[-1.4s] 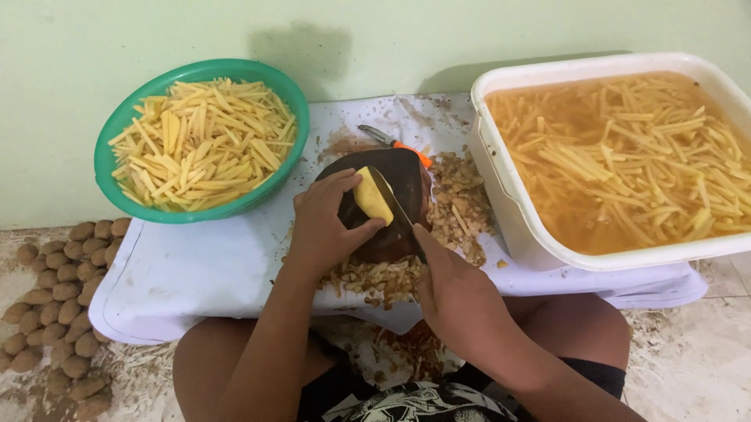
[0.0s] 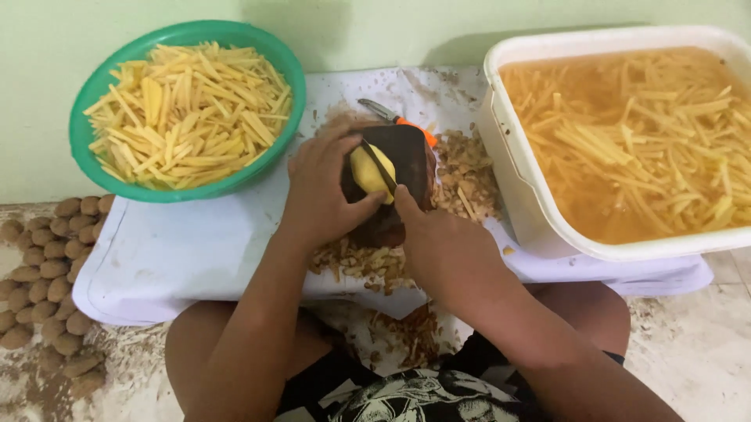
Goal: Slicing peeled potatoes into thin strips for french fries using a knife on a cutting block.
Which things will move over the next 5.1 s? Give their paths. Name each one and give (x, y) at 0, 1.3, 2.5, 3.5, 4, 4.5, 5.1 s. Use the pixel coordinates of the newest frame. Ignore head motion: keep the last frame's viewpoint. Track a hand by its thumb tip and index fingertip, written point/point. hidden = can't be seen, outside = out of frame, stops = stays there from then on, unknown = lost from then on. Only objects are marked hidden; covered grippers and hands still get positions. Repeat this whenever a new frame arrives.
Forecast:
dark-bladed kitchen knife: (384, 172) (389, 178) (395, 189) (390, 179) (389, 182) stops
peeled potato: (371, 171) (377, 173) (383, 185) (353, 186) (364, 184) stops
left hand: (387, 194)/(360, 139) (391, 83)/(384, 43) (461, 127)/(440, 106) (381, 209)/(362, 163) (377, 211)/(361, 175) (377, 215)/(366, 154) (377, 215)/(367, 153)
right hand: (423, 229)/(406, 189) (424, 251)/(410, 195) (431, 240)/(407, 201) (423, 243)/(413, 199) (418, 246)/(409, 202) (413, 262)/(408, 203) (418, 262)/(413, 200)

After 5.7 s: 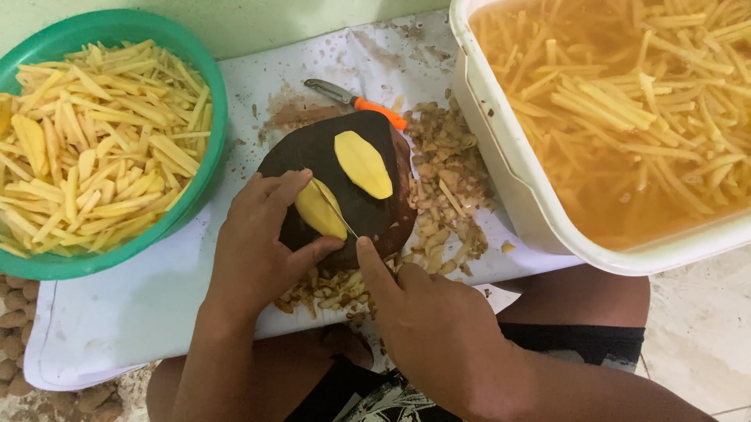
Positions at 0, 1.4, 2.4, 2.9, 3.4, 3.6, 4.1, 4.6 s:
dark-bladed kitchen knife: (341, 218) (332, 212) (340, 218) (326, 215) (326, 217) (324, 215) (328, 214) (317, 220)
left hand: (337, 246)/(309, 177) (338, 243)/(299, 194) (334, 247)/(300, 197) stops
right hand: (387, 305)/(368, 234) (383, 303)/(366, 233) (384, 305)/(377, 233) (378, 314)/(362, 243) (382, 315)/(362, 241) (378, 310)/(361, 240) (374, 297)/(369, 232) (369, 314)/(354, 244)

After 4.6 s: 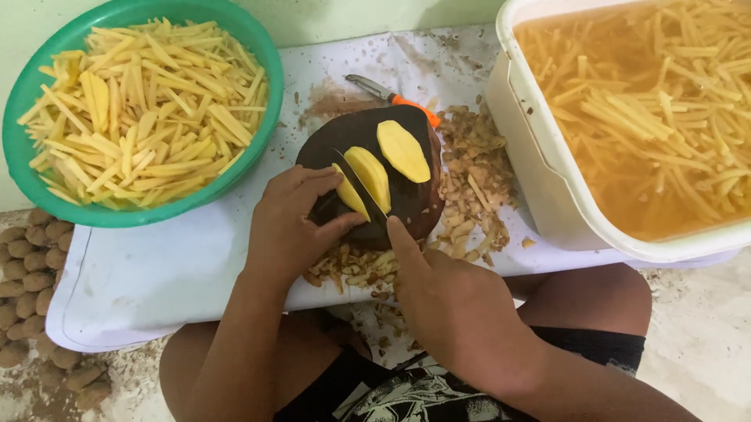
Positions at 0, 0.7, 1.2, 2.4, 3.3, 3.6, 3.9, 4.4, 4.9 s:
dark-bladed kitchen knife: (365, 192) (365, 193) (362, 201) (386, 211) (368, 197) (357, 206) (354, 202) (349, 200) (357, 195)
peeled potato: (350, 193) (351, 193) (350, 192) (349, 208) (334, 198) stops
left hand: (357, 222)/(337, 178) (357, 219)/(335, 181) (350, 215)/(336, 181) (342, 224)/(335, 209) (342, 217)/(323, 197) (342, 218)/(326, 197) stops
right hand: (404, 283)/(397, 217) (405, 285)/(394, 219) (400, 284)/(387, 222) (428, 280)/(416, 221) (409, 276)/(399, 220) (400, 282)/(387, 226) (399, 282)/(386, 224) (388, 284)/(378, 222) (399, 275)/(388, 218)

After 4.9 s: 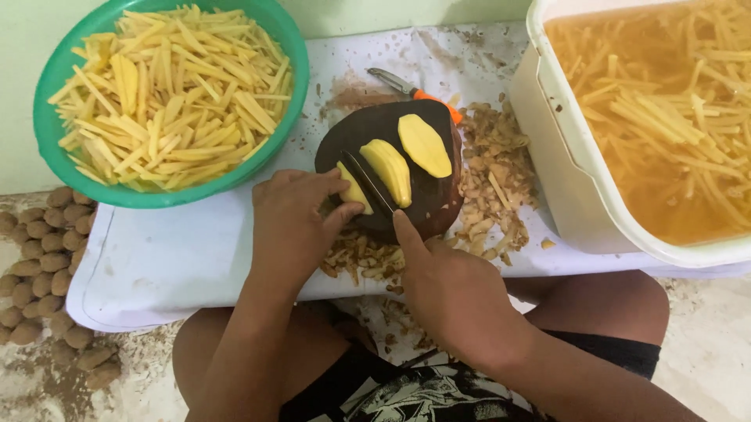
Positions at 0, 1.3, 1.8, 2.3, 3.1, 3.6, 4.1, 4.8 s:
dark-bladed kitchen knife: (375, 190) (381, 200) (365, 204) (365, 198) (366, 208) (366, 203) (382, 200) (413, 215)
left hand: (360, 212)/(344, 185) (351, 209)/(343, 191) (346, 206)/(342, 195) (347, 206)/(341, 197) (345, 207)/(341, 202) (344, 206)/(342, 202) (344, 203)/(329, 186) (353, 211)/(358, 196)
right hand: (414, 271)/(406, 213) (418, 279)/(415, 221) (408, 291)/(394, 226) (402, 281)/(396, 221) (409, 297)/(399, 232) (412, 277)/(409, 218) (443, 279)/(412, 225) (456, 280)/(435, 219)

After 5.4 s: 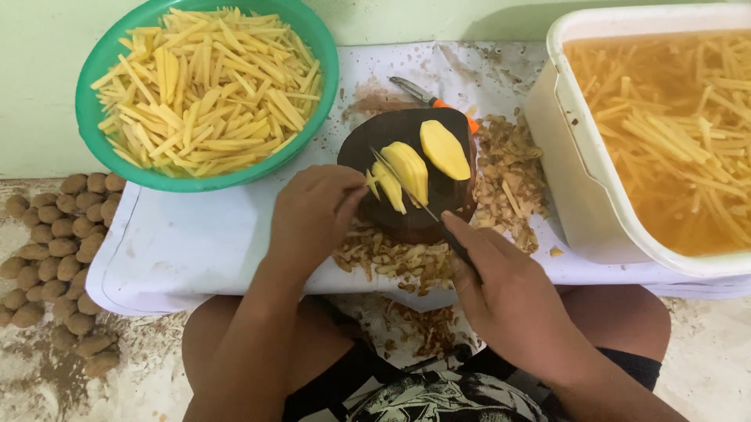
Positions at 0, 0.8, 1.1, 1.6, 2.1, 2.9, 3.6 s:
dark-bladed kitchen knife: (419, 200) (436, 187) (439, 186) (387, 222) (398, 202) (391, 198) (389, 200)
peeled potato: (388, 188) (392, 195) (397, 199) (353, 184) (369, 186) stops
left hand: (361, 192)/(359, 182) (379, 203)/(397, 182) (384, 204)/(396, 187) (338, 175)/(332, 162) (363, 204)/(371, 188) (370, 205)/(361, 182) (366, 202)/(358, 185)
right hand: (460, 273)/(448, 217) (472, 259)/(472, 205) (476, 255)/(473, 206) (435, 283)/(421, 235) (437, 265)/(433, 219) (433, 266)/(424, 220) (432, 265)/(419, 220)

